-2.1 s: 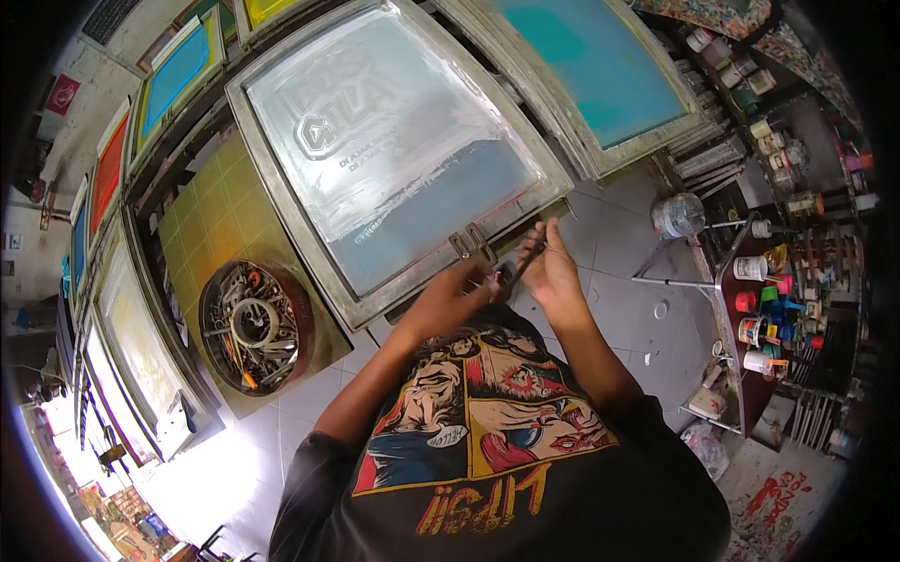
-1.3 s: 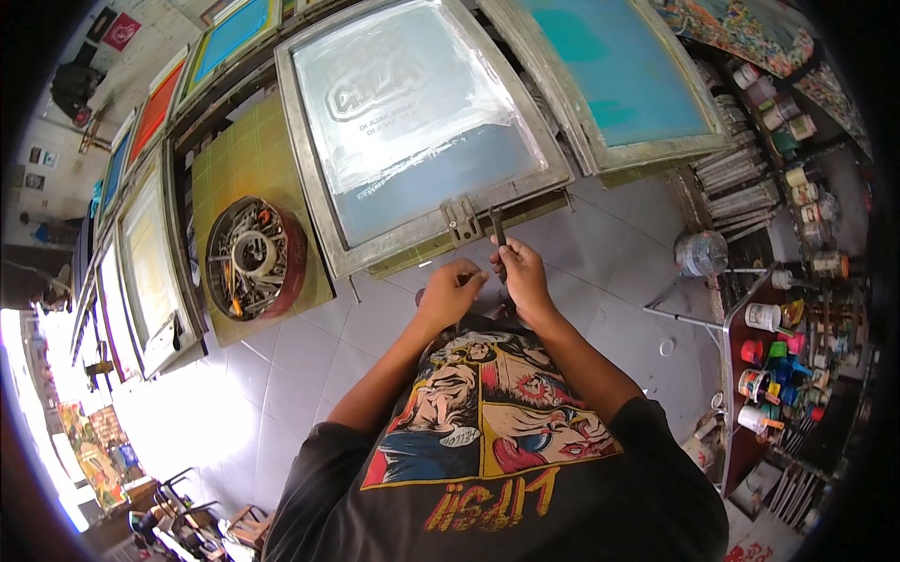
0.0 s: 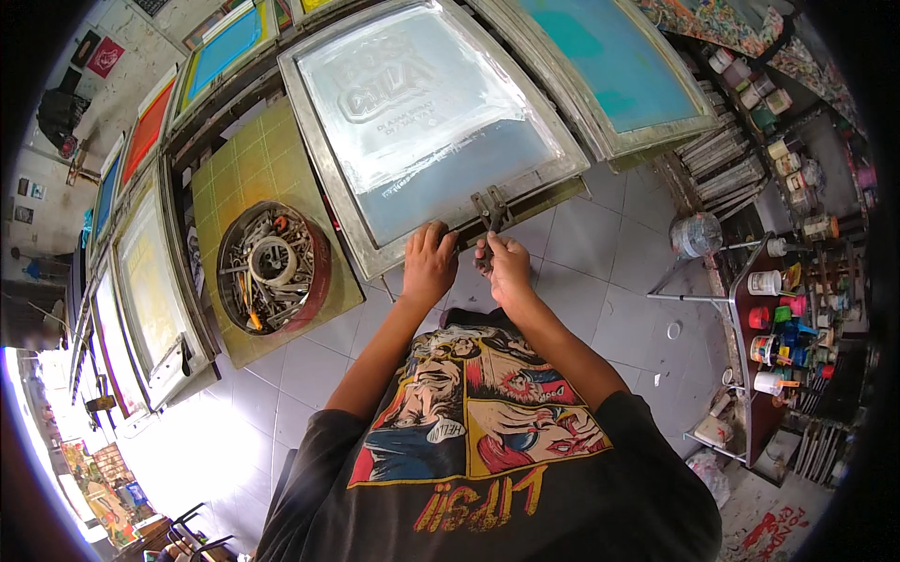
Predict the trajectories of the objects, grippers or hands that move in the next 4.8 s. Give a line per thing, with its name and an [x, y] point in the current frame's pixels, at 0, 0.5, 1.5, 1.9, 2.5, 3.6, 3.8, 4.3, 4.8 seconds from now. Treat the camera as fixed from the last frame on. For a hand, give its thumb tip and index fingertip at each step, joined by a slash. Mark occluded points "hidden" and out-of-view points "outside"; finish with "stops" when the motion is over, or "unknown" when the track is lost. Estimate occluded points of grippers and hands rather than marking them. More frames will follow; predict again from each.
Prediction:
dark metal wrench: [491, 236] [504, 231] [511, 189] [511, 184] [496, 169] [499, 228] [492, 228] [512, 227] [511, 191]
right hand: [491, 233]/[487, 241] [503, 237]/[499, 245] [522, 184]/[523, 176] [516, 171]/[517, 170] [514, 170]/[510, 164] [492, 248]/[501, 222] [482, 243]/[495, 223] [514, 243]/[517, 235] [506, 201]/[520, 189]

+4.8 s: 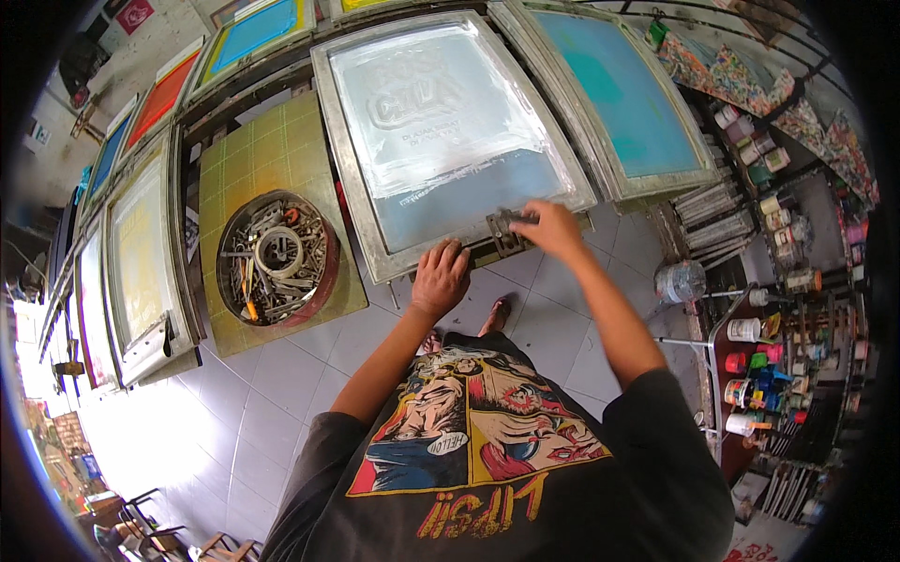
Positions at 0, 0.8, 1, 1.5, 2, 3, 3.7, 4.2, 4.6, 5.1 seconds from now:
dark metal wrench: [523, 218] [519, 231] [522, 223] [524, 230] [529, 235] [501, 260] [504, 196] [499, 224] stops
right hand: [517, 226]/[531, 217] [520, 238]/[518, 224] [522, 232]/[521, 217] [524, 233]/[518, 220] [529, 238]/[530, 219] [496, 272]/[494, 264] [518, 196]/[524, 188] [500, 232]/[513, 228] [508, 227]/[514, 214] [508, 228]/[509, 215]

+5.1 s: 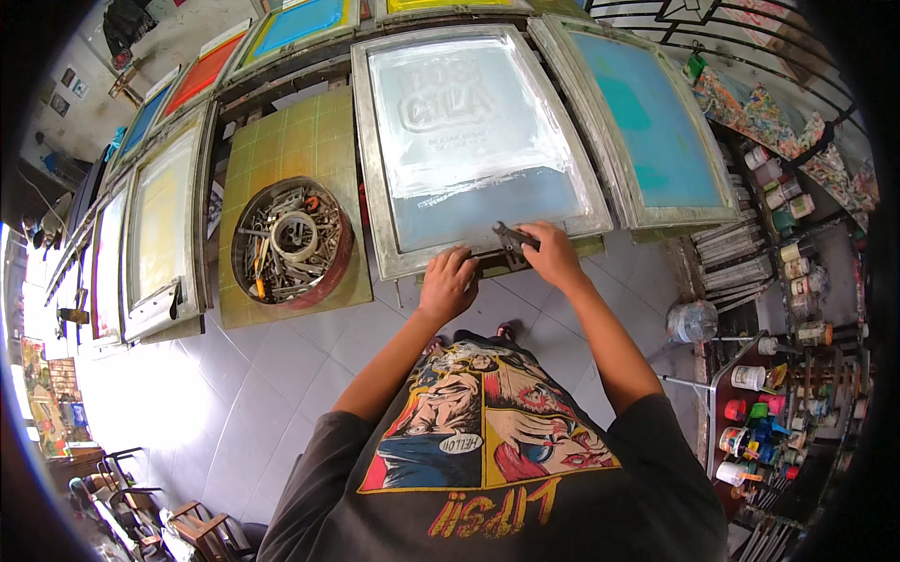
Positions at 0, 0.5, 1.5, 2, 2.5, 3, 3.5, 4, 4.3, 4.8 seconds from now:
dark metal wrench: [519, 237] [509, 241] [512, 235] [506, 246] [496, 243] [503, 235] [517, 238] [511, 239] [504, 243] [501, 242]
left hand: [475, 281]/[474, 259] [506, 276]/[484, 233] [505, 279]/[484, 231] [504, 280]/[485, 233] [505, 281]/[489, 236] [508, 280]/[489, 235] [506, 279]/[487, 232] [501, 280]/[485, 233] [486, 280]/[470, 232] [488, 280]/[471, 231]
right hand: [523, 246]/[526, 233] [516, 252]/[519, 240] [519, 243]/[513, 234] [516, 253]/[511, 241] [503, 252]/[502, 242] [507, 245]/[508, 236] [517, 247]/[520, 236] [514, 249]/[515, 239] [509, 252]/[507, 241] [502, 249]/[504, 239]

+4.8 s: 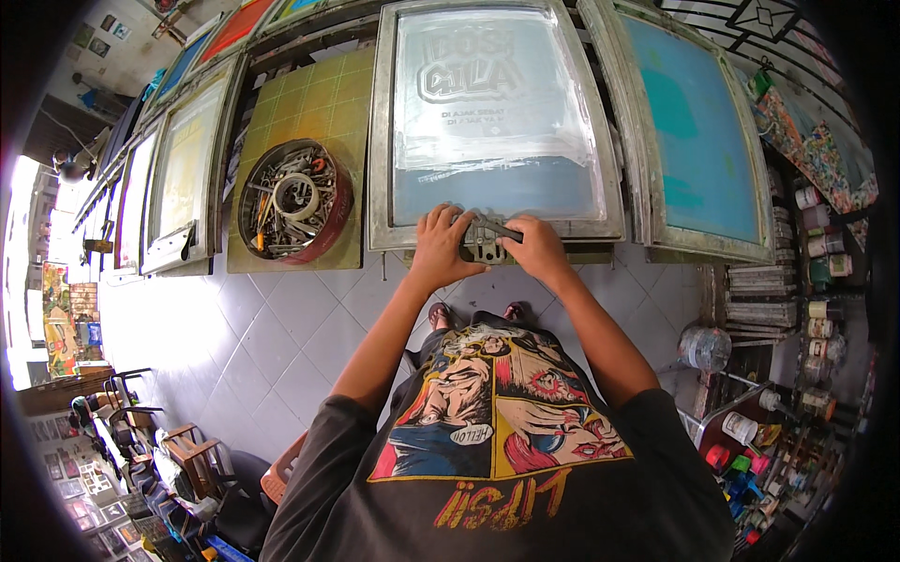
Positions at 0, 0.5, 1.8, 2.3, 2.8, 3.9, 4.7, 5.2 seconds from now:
dark metal wrench: [503, 230] [501, 233] [495, 238] [494, 237] [483, 240] [473, 238] [475, 241] [482, 240]
right hand: [502, 238]/[508, 228] [501, 243]/[507, 235] [502, 246]/[503, 234] [499, 246]/[500, 232] [489, 248]/[490, 237] [473, 248]/[477, 237] [475, 250]/[482, 237] [481, 248]/[489, 236]

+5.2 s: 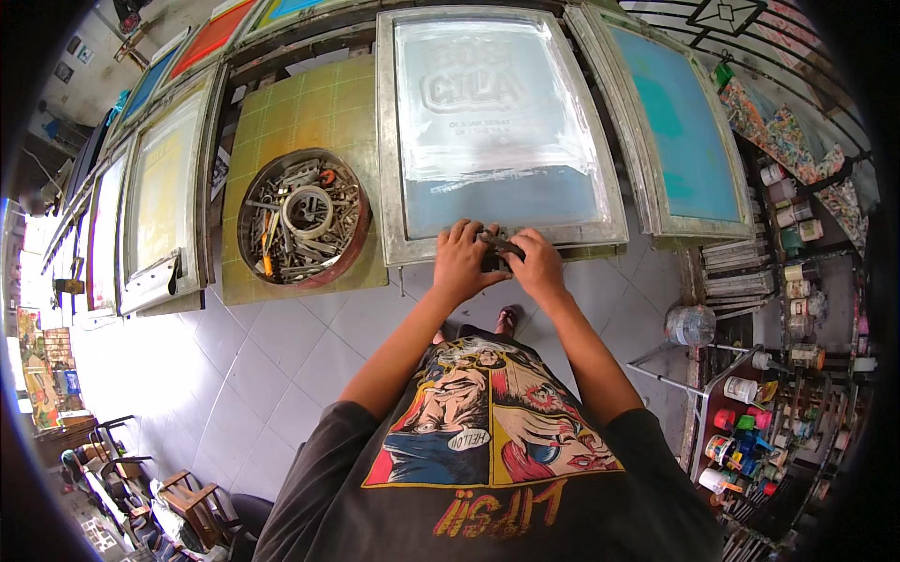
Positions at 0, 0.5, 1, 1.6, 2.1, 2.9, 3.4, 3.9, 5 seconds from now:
dark metal wrench: [506, 246] [542, 258] [560, 247] [583, 248] [614, 250] [632, 249] [632, 252] [632, 244] [628, 255]
slotted metal clamp bracket: [494, 253] [521, 247] [534, 243] [556, 243] [597, 237] [609, 242] [608, 245] [606, 244] [608, 255]
left hand: [506, 276]/[495, 226] [514, 277]/[500, 224] [508, 276]/[492, 227] [495, 261]/[488, 229] [486, 259]/[485, 228] [478, 260]/[480, 229] stops
right hand: [506, 254]/[512, 241] [534, 259]/[542, 260] [545, 255]/[547, 262] [570, 251]/[570, 259] [604, 249]/[600, 252] [621, 249]/[617, 252] [622, 249]/[620, 252] [621, 245]/[618, 246] [622, 261]/[621, 263]

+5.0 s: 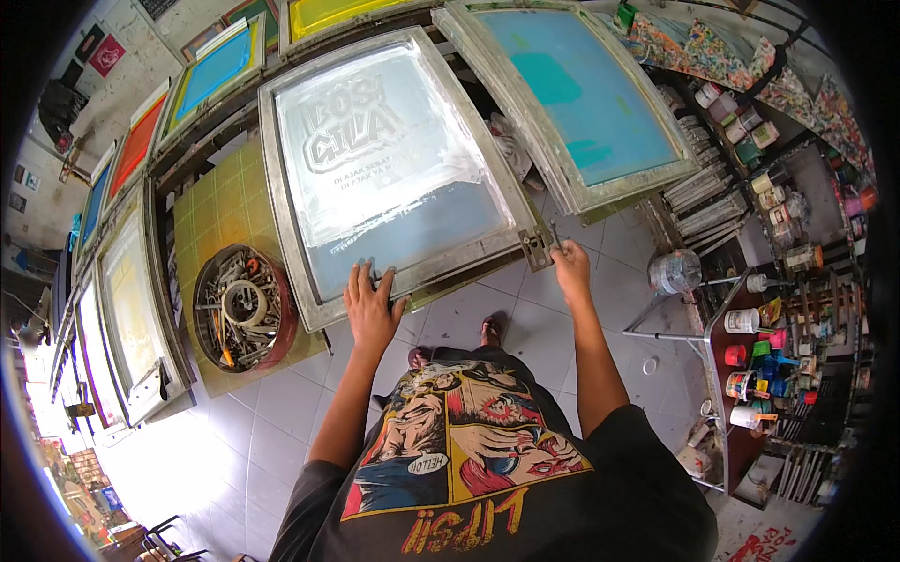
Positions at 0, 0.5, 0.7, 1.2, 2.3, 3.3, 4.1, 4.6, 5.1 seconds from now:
right hand: [552, 248]/[553, 250] [541, 236]/[547, 227] [544, 236]/[548, 226] [543, 233]/[548, 223] [544, 240]/[544, 243] [543, 242]/[544, 247] [544, 234]/[542, 231] [543, 237]/[539, 228] [540, 239]/[534, 226]

